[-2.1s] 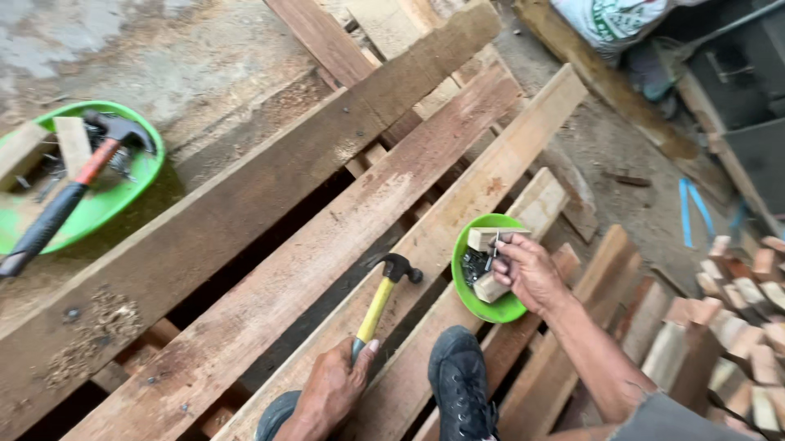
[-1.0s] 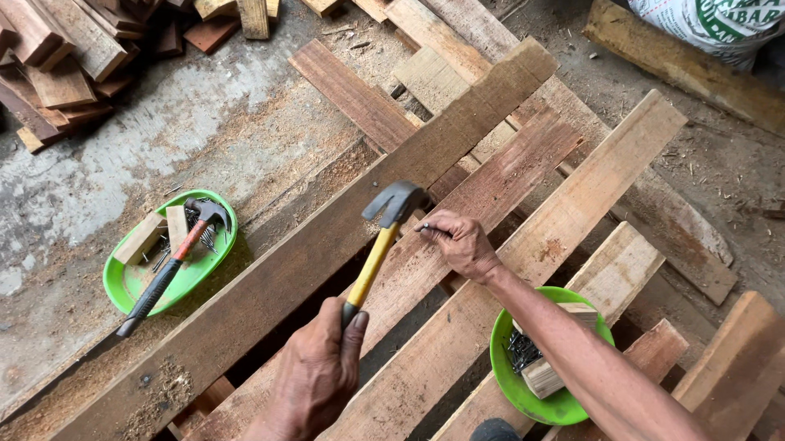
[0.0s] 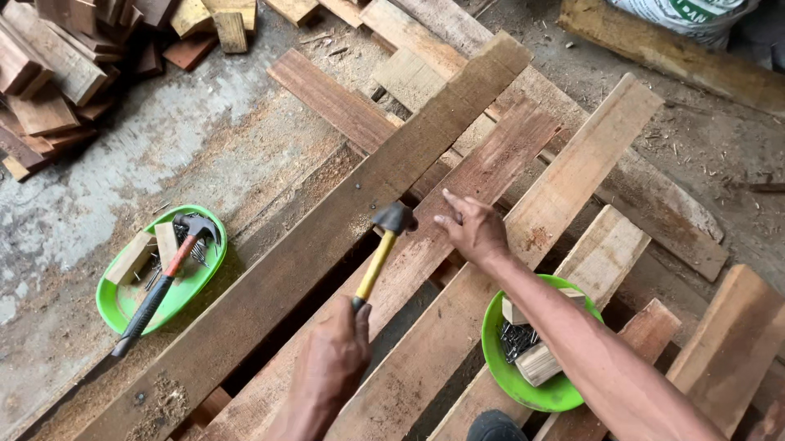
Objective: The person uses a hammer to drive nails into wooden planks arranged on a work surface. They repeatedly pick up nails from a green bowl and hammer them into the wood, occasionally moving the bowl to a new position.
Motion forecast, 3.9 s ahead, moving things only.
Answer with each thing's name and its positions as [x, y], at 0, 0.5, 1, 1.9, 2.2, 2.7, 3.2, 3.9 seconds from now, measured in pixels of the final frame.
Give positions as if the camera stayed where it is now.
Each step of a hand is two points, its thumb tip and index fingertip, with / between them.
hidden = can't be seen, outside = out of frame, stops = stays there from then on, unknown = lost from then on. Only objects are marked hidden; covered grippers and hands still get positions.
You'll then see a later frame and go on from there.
yellow-handled claw hammer: [377, 263] [370, 264] [365, 263] [354, 269] [348, 264] [376, 274] [369, 282] [402, 286]
few steel nails: hidden hidden hidden [487, 217] [481, 213] [473, 224] [453, 255] [439, 248]
left hand: [366, 311]/[360, 327] [361, 307]/[352, 318] [357, 305]/[349, 316] [351, 308]/[340, 316] [351, 307]/[349, 317] [366, 317]/[350, 324] [356, 315]/[339, 331] [385, 341]/[377, 353]
right hand: [437, 220]/[447, 191] [438, 219]/[448, 190] [439, 214]/[448, 186] [490, 220]/[488, 202] [481, 226]/[482, 202] [469, 227]/[470, 214] [447, 247]/[444, 240] [433, 253]/[433, 250]

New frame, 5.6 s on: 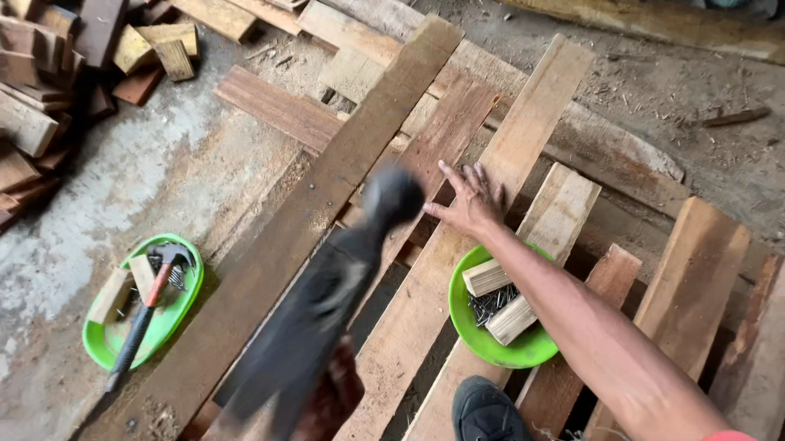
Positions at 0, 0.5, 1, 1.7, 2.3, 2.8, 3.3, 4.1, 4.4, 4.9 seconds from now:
yellow-handled claw hammer: [325, 306] [350, 278] [375, 283] [366, 281] [360, 279] [345, 281] [334, 284] [351, 292] [353, 293] [275, 307]
round green bowl of nails: [508, 305] [508, 305] [508, 305] [508, 305] [508, 305] [508, 305] [508, 305] [508, 305] [518, 301] [420, 315]
pale grooved wooden block: [516, 316] [516, 316] [516, 316] [516, 316] [516, 316] [516, 316] [516, 316] [516, 316] [533, 305] [435, 313]
left hand: [341, 321]/[334, 333] [331, 326]/[330, 334] [365, 326]/[350, 339] [354, 327]/[345, 336] [351, 326]/[338, 341] [350, 331]/[328, 346] [328, 327]/[315, 343] [347, 334]/[327, 350] [345, 341]/[329, 353] [289, 358]/[284, 365]
right hand: [421, 204]/[440, 158] [424, 205]/[442, 159] [429, 207]/[446, 162] [437, 203]/[450, 173] [533, 300]/[533, 294] [479, 316]/[481, 316] [493, 319]/[498, 330] [597, 289]/[595, 290] [561, 317]/[562, 315] [469, 323]/[462, 307]

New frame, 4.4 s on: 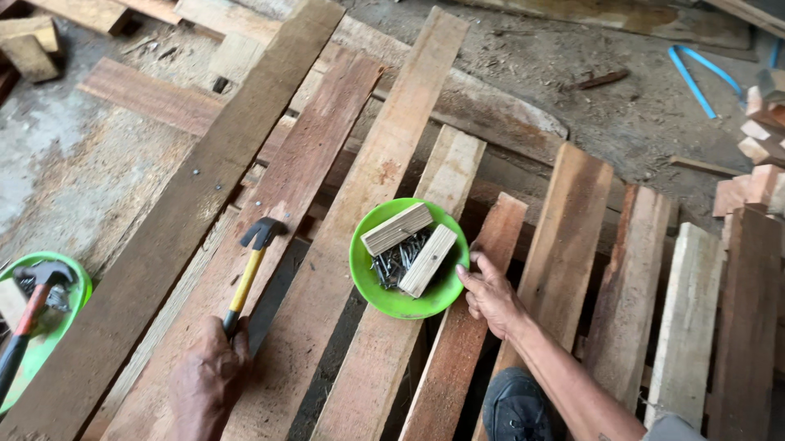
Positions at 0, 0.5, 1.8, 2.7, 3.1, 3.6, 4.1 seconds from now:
yellow-handled claw hammer: [248, 278] [151, 304] [358, 272] [330, 291] [313, 293] [279, 303] [303, 287]
round green bowl of nails: [408, 257] [311, 285] [222, 345] stops
pale grooved wooden block: [427, 261] [330, 283] [237, 342] stops
small bunch of steel nails: hidden hidden [393, 326] [384, 347] [368, 342] [344, 221] [338, 229]
left hand: [242, 329]/[225, 345] [172, 355]/[170, 365] [382, 343]/[374, 328] [360, 364]/[345, 363] [344, 361]/[327, 363] [295, 368]/[293, 364] [309, 353]/[297, 349]
right hand: [456, 269]/[458, 267] [366, 287]/[362, 275] [386, 332]/[378, 309] [381, 343]/[373, 329] [345, 342]/[352, 349] [334, 227]/[335, 224] [331, 231]/[332, 233]

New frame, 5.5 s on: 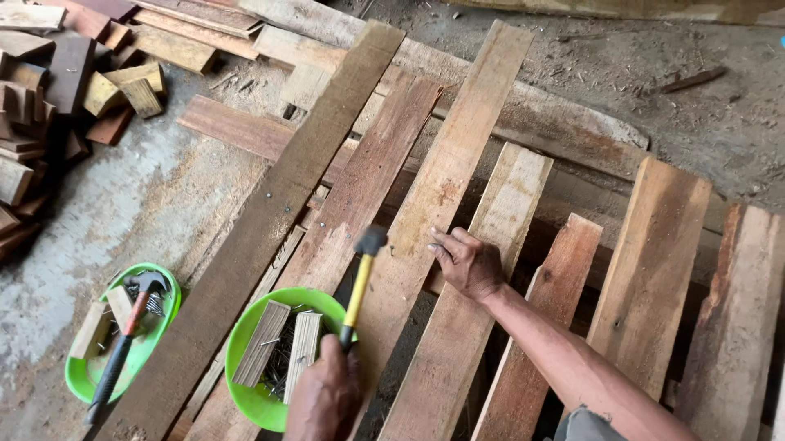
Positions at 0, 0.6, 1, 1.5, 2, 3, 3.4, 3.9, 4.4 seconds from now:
yellow-handled claw hammer: [358, 290] [340, 243] [349, 287] [359, 284] [368, 326] [384, 387] [393, 362] [391, 356] [397, 335]
small bunch of steel nails: [435, 246] hidden hidden hidden [468, 235] [484, 253] [446, 260] [420, 255] [420, 258]
left hand: [355, 349]/[340, 364] [346, 324]/[331, 340] [350, 343]/[340, 359] [366, 347]/[355, 362] [387, 374]/[365, 374] [416, 424]/outside [424, 408]/[418, 424] [421, 405]/[418, 414] [423, 395]/[419, 407]
right hand: [431, 249]/[433, 229] [435, 251]/[430, 235] [438, 249]/[430, 233] [445, 243]/[443, 227] [470, 221]/[461, 212] [485, 242]/[475, 235] [437, 252]/[435, 257] [417, 263]/[412, 257] [416, 268]/[409, 256]

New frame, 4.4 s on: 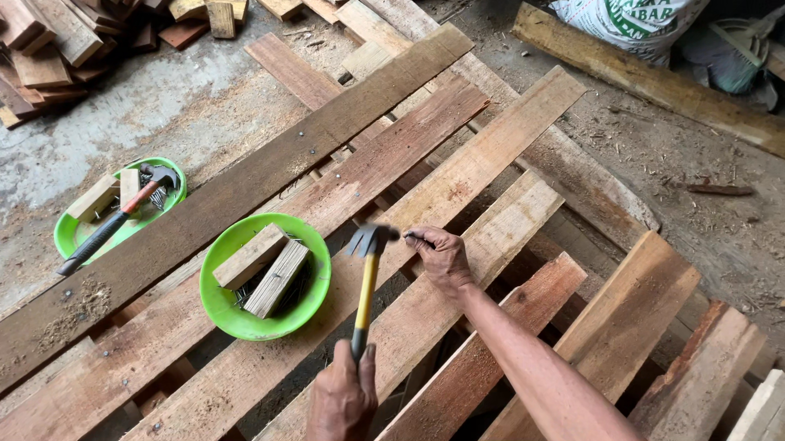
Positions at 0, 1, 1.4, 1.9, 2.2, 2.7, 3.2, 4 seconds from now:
yellow-handled claw hammer: [367, 292] [362, 238] [347, 313] [344, 333] [344, 332] [339, 336] [392, 267] [364, 266]
small bunch of steel nails: [413, 235] [494, 253] [484, 257] [452, 264] [443, 264] hidden hidden hidden
left hand: [371, 351]/[362, 363] [377, 320]/[348, 307] [354, 370]/[347, 371] [350, 387]/[340, 401] [351, 387]/[344, 400] [349, 392]/[340, 397] [388, 331]/[375, 309] [359, 319]/[343, 334]
right hand: [406, 242]/[404, 230] [491, 252]/[489, 231] [487, 261]/[476, 258] [446, 267]/[451, 270] [436, 267]/[443, 268] [395, 274]/[378, 261] [438, 316]/[432, 296] [440, 316]/[432, 296]

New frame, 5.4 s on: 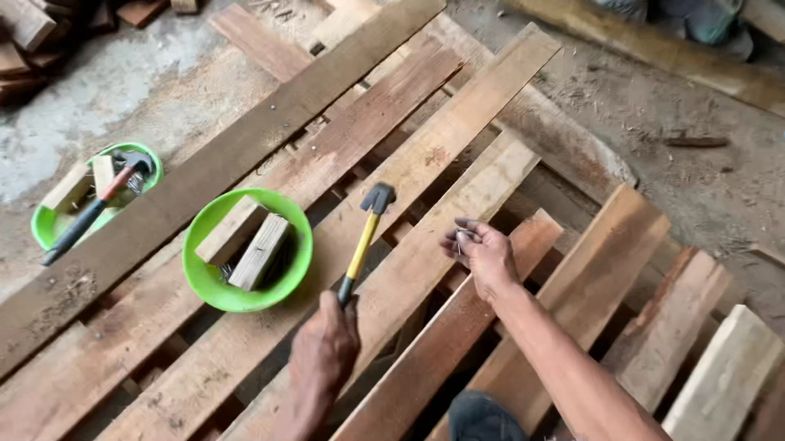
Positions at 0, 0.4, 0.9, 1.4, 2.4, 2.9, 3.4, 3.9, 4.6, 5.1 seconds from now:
yellow-handled claw hammer: [363, 245] [360, 270] [359, 271] [360, 271] [405, 304] [401, 294] [394, 292] [396, 299] [367, 333] [372, 325]
pale grooved wooden block: [259, 251] [259, 251] [259, 251] [259, 251] [259, 251] [259, 251] [259, 251] [259, 251] [236, 292] [191, 230]
small bunch of steel nails: [461, 239] [438, 245] [431, 250] [430, 255] hidden hidden hidden hidden hidden hidden
left hand: [358, 319]/[341, 330] [354, 319]/[339, 334] [355, 320]/[338, 334] [355, 322]/[337, 335] [391, 356]/[374, 364] [383, 346]/[369, 350] [376, 346]/[356, 353] [379, 345]/[363, 357] [366, 379]/[352, 389] [368, 381]/[357, 389]
right hand: [459, 249]/[458, 235] [427, 248]/[428, 242] [429, 254]/[423, 246] [420, 256]/[423, 258] [426, 263]/[426, 266] [472, 248]/[489, 220] [470, 248]/[485, 220] [472, 250]/[487, 225] [280, 272]/[260, 268] [230, 228]/[208, 224]

